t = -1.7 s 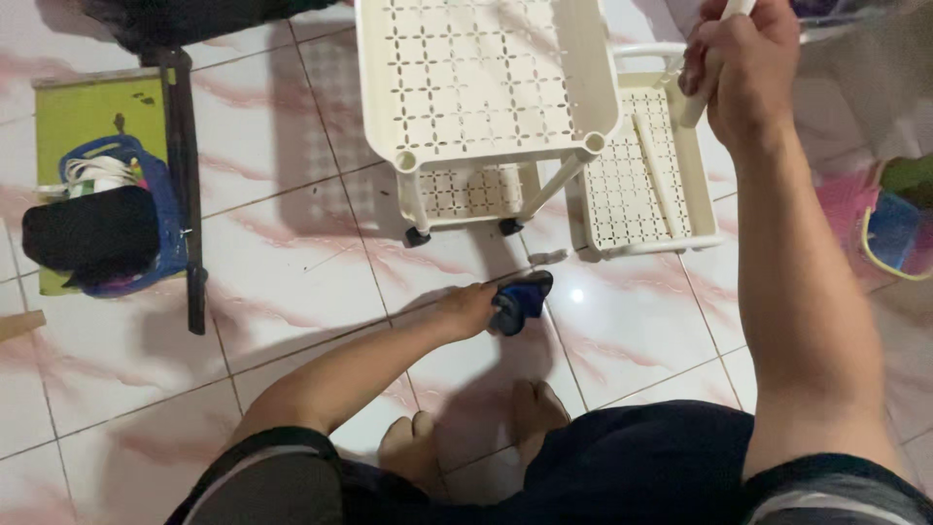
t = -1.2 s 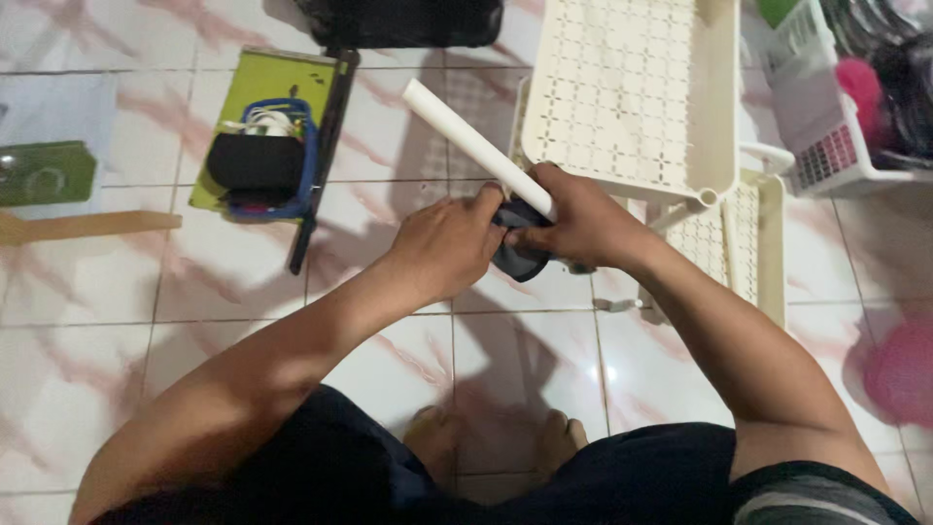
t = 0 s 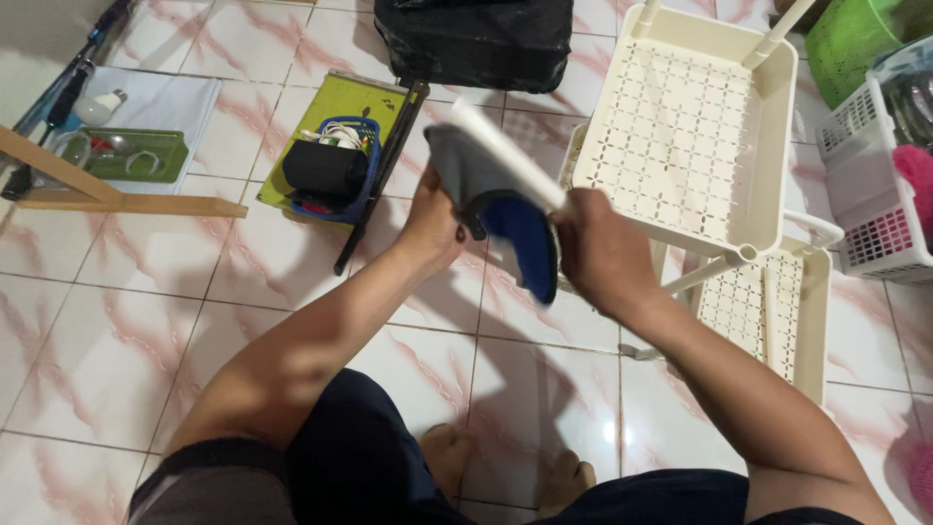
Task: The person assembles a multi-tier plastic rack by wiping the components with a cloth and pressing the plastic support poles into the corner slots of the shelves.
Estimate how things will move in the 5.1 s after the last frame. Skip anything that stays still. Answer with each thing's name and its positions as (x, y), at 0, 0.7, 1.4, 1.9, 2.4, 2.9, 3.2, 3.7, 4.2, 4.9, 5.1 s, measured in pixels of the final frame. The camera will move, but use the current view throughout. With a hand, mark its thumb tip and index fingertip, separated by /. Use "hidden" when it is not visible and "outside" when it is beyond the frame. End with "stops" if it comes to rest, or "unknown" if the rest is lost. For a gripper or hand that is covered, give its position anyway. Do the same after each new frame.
cream plastic wheeled rack: (685, 143) (685, 143) (685, 143) (685, 143) (685, 143) (685, 143) (685, 143) (685, 143) (685, 143) (656, 120) (660, 120)
cream plastic support pole: (525, 168) (495, 240) (461, 141) (632, 201) (783, 162) (747, 138) (698, 99) (691, 97) (690, 93) (694, 108) (687, 107)
blue and grey cloth: (499, 204) (489, 201) (524, 216) (573, 300) (497, 266) (534, 249) (546, 241) (550, 235) (542, 223) (548, 244) (525, 232)
left hand: (464, 163)/(476, 144) (434, 154)/(464, 162) (489, 170)/(509, 175) (580, 270)/(581, 254) (541, 258)/(526, 246) (599, 237)/(583, 173) (607, 225)/(589, 204) (604, 247)/(596, 224) (609, 243)/(613, 216) (613, 243)/(621, 211) (566, 219)/(559, 193)
right hand: (555, 221)/(573, 205) (502, 274)/(521, 265) (546, 235)/(542, 236) (683, 143)/(646, 181) outside/(871, 159) (831, 56)/(791, 117) (668, 93)/(663, 120) (637, 127)/(651, 154) (631, 139)/(637, 166) (620, 160)/(641, 169) (625, 185)/(666, 170)

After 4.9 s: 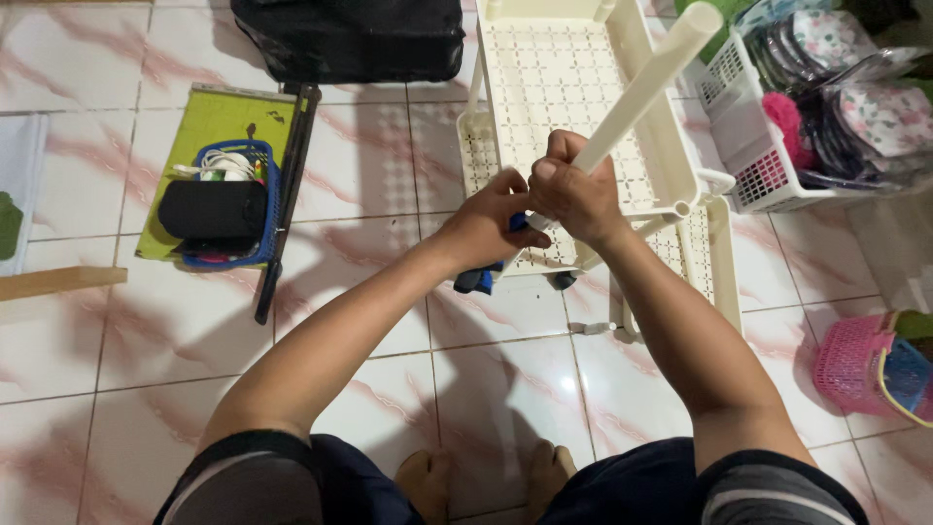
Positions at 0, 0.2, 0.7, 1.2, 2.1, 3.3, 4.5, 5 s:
cream plastic wheeled rack: (576, 117) (581, 120) (581, 121) (556, 134) (545, 178) (539, 170) (514, 148) (531, 143)
cream plastic support pole: (620, 120) (614, 123) (614, 123) (442, 96) (372, 53) (368, 63) (383, 84) (429, 73)
blue and grey cloth: (484, 260) (457, 250) (652, 233) (571, 254) (451, 202) (506, 259) (717, 253) (686, 326)
left hand: (548, 245)/(552, 209) (499, 226)/(487, 199) (547, 232)/(490, 189) (447, 194)/(421, 149) (411, 156)/(412, 122) (443, 187)/(415, 178) (431, 166)/(411, 161) (532, 350)/(528, 341)
right hand: (545, 163)/(567, 170) (554, 193)/(593, 170) (687, 187)/(679, 160) (582, 219)/(579, 190) (438, 194)/(416, 173) (521, 305)/(481, 236) (719, 221)/(720, 218) (672, 300)/(682, 298)

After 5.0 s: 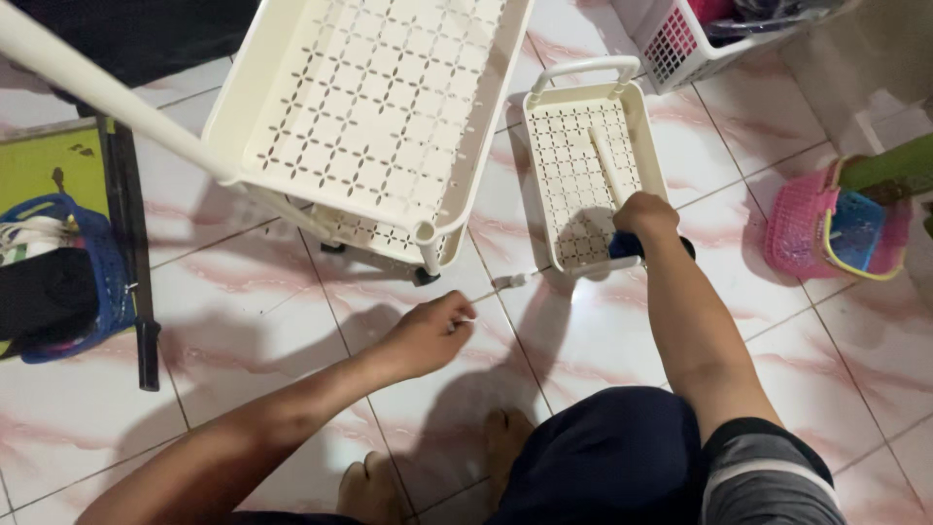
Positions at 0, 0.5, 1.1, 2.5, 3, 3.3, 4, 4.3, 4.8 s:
cream plastic wheeled rack: (382, 105) (382, 105) (382, 105) (382, 105) (382, 105) (382, 105) (382, 105) (401, 106) (406, 124)
cream plastic support pole: (95, 88) (95, 88) (95, 88) (95, 88) (95, 88) (95, 88) (95, 88) (172, 78) (223, 145)
cream plastic support pole: (612, 178) (627, 153) (655, 158) (764, 256) outside (431, 36) (384, 108) (364, 163) (368, 169)
blue and grey cloth: (639, 244) (613, 235) (643, 325) (868, 251) (556, 64) (471, 167) (554, 189) (569, 74) (549, 103)
left hand: (468, 329)/(464, 317) (540, 293)/(537, 269) (643, 187)/(649, 186) (671, 306)/(636, 292) (527, 173)/(532, 199) outside/(474, 48) (417, 54)/(403, 78) (458, 150)/(434, 104) (460, 165)/(430, 115)
right hand: (620, 220)/(631, 214) (606, 203)/(619, 204) (605, 299)/(643, 280) outside/(923, 213) (569, 1)/(551, 43) (458, 137)/(479, 97) (535, 163)/(572, 165) (523, 74)/(524, 34) (495, 90)/(504, 78)

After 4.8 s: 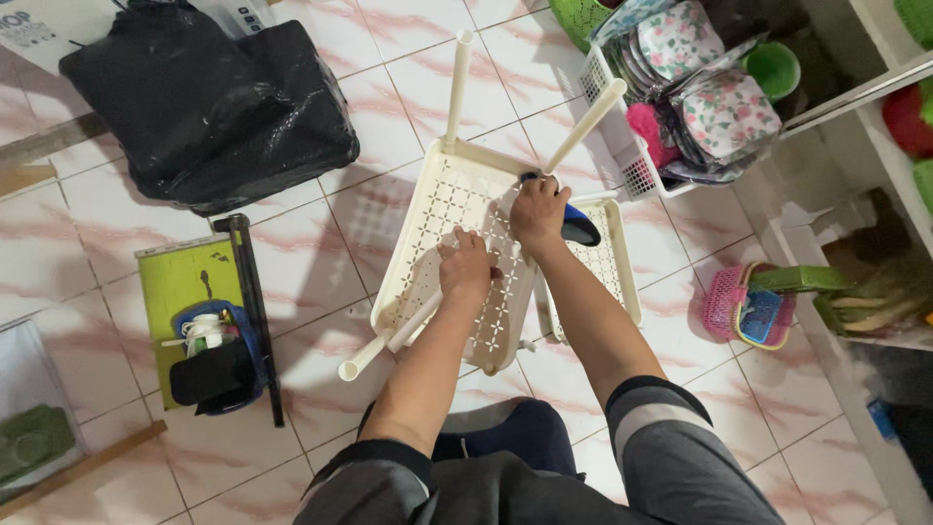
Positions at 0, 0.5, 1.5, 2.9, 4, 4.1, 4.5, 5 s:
cream plastic wheeled rack: (459, 255) (456, 254) (457, 254) (481, 255) stops
cream plastic support pole: (367, 354) (363, 355) (359, 347) (353, 407) stops
cream plastic support pole: (434, 302) (430, 300) (437, 298) (523, 374) (494, 391) (490, 416) (478, 493) (602, 449)
blue and grey cloth: (569, 219) (571, 216) (581, 231) outside outside outside outside outside
left hand: (498, 274)/(471, 230) (495, 272)/(467, 229) (483, 267)/(466, 231) (554, 393)/(549, 352) (520, 418)/(494, 381) (520, 439)/(495, 390) (447, 470)/(491, 452) (500, 453)/(500, 420)
right hand: (524, 206)/(530, 193) (528, 210)/(533, 211) (519, 246)/(527, 244) (601, 368)/(600, 371) (608, 345)/(598, 353) (612, 350)/(605, 363) (584, 410)/(589, 399) (598, 445)/(600, 441)

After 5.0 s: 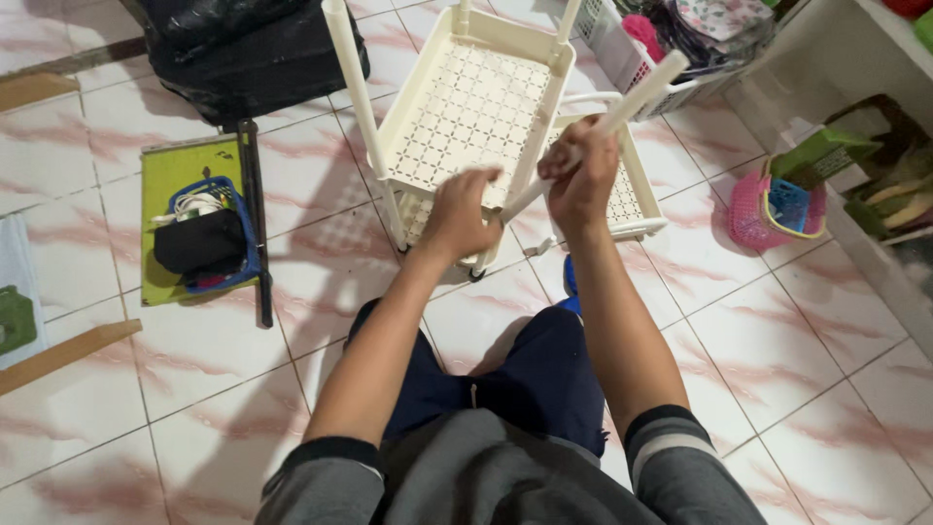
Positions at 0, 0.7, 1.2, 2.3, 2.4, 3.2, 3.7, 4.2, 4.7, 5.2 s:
cream plastic wheeled rack: (474, 117) (474, 117) (474, 117) (474, 117) (474, 117) (471, 114) (421, 129) (429, 136) (430, 133) (431, 129)
cream plastic support pole: (356, 88) (356, 88) (356, 88) (356, 88) (356, 88) (351, 73) (248, 61) (284, 29) (292, 39) (293, 36)
cream plastic support pole: (590, 139) (574, 131) (533, 144) (529, 139) (529, 137) (518, 138) (344, 155) (259, 107) (253, 93) (258, 84)
left hand: (502, 211)/(499, 167) (506, 223)/(500, 214) (509, 226)/(498, 212) (512, 225)/(502, 214) (511, 227)/(503, 214) (492, 224)/(490, 206) (386, 210)/(345, 181) (328, 176)/(294, 161) (310, 180)/(284, 160) (309, 122)/(318, 133)
right hand: (585, 127)/(588, 133) (548, 119)/(555, 147) (507, 135)/(509, 160) (494, 158)/(513, 165) (491, 162)/(511, 174) (502, 168)/(519, 144) (549, 116)/(579, 95) (544, 156)/(555, 149) (580, 137)/(578, 122) (572, 93)/(570, 117)

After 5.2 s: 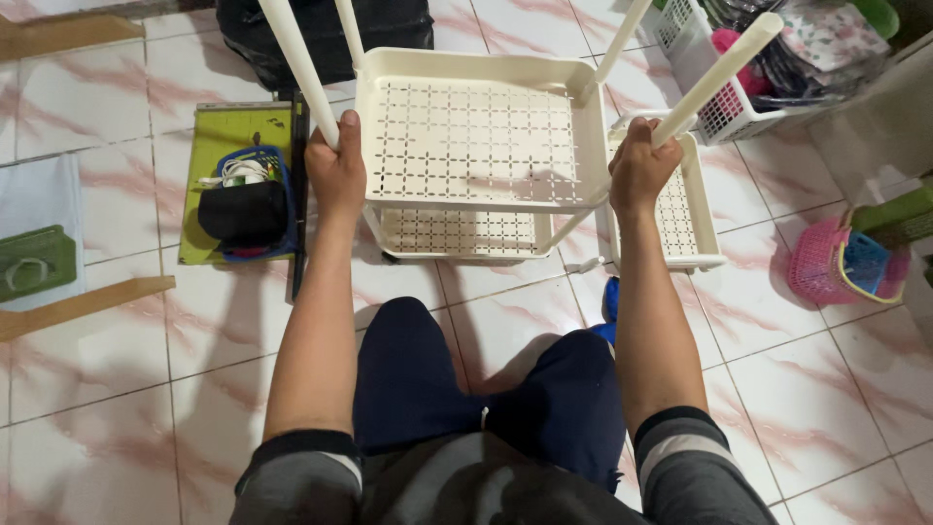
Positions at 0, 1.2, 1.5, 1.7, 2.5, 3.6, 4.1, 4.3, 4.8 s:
cream plastic support pole: (348, 26) (371, 29) stops
cream plastic support pole: (306, 73) (353, 135) stops
blue and grey cloth: (609, 314) (609, 314) (609, 314) (609, 314) (618, 334) (648, 291) (585, 309) (653, 326) (648, 283)
cream tray with handles: (666, 201) (663, 173) (663, 191) (686, 208) (733, 266) (738, 367) (684, 329) (709, 340) (734, 373)
left hand: (352, 119)/(361, 129) (622, 255)/(610, 253) (631, 235)/(613, 216) (639, 215)/(605, 169) (634, 285)/(619, 217) (641, 364)/(630, 297) (637, 283)/(594, 258) (596, 283)/(588, 240) (628, 315)/(637, 254)
right hand: (640, 119)/(633, 145) (651, 229)/(647, 237) (672, 265)/(676, 262) (723, 295)/(723, 294) (602, 318)/(615, 303) (637, 287)/(667, 275) (598, 304)/(603, 289) (690, 307)/(686, 306) (642, 307)/(656, 278)

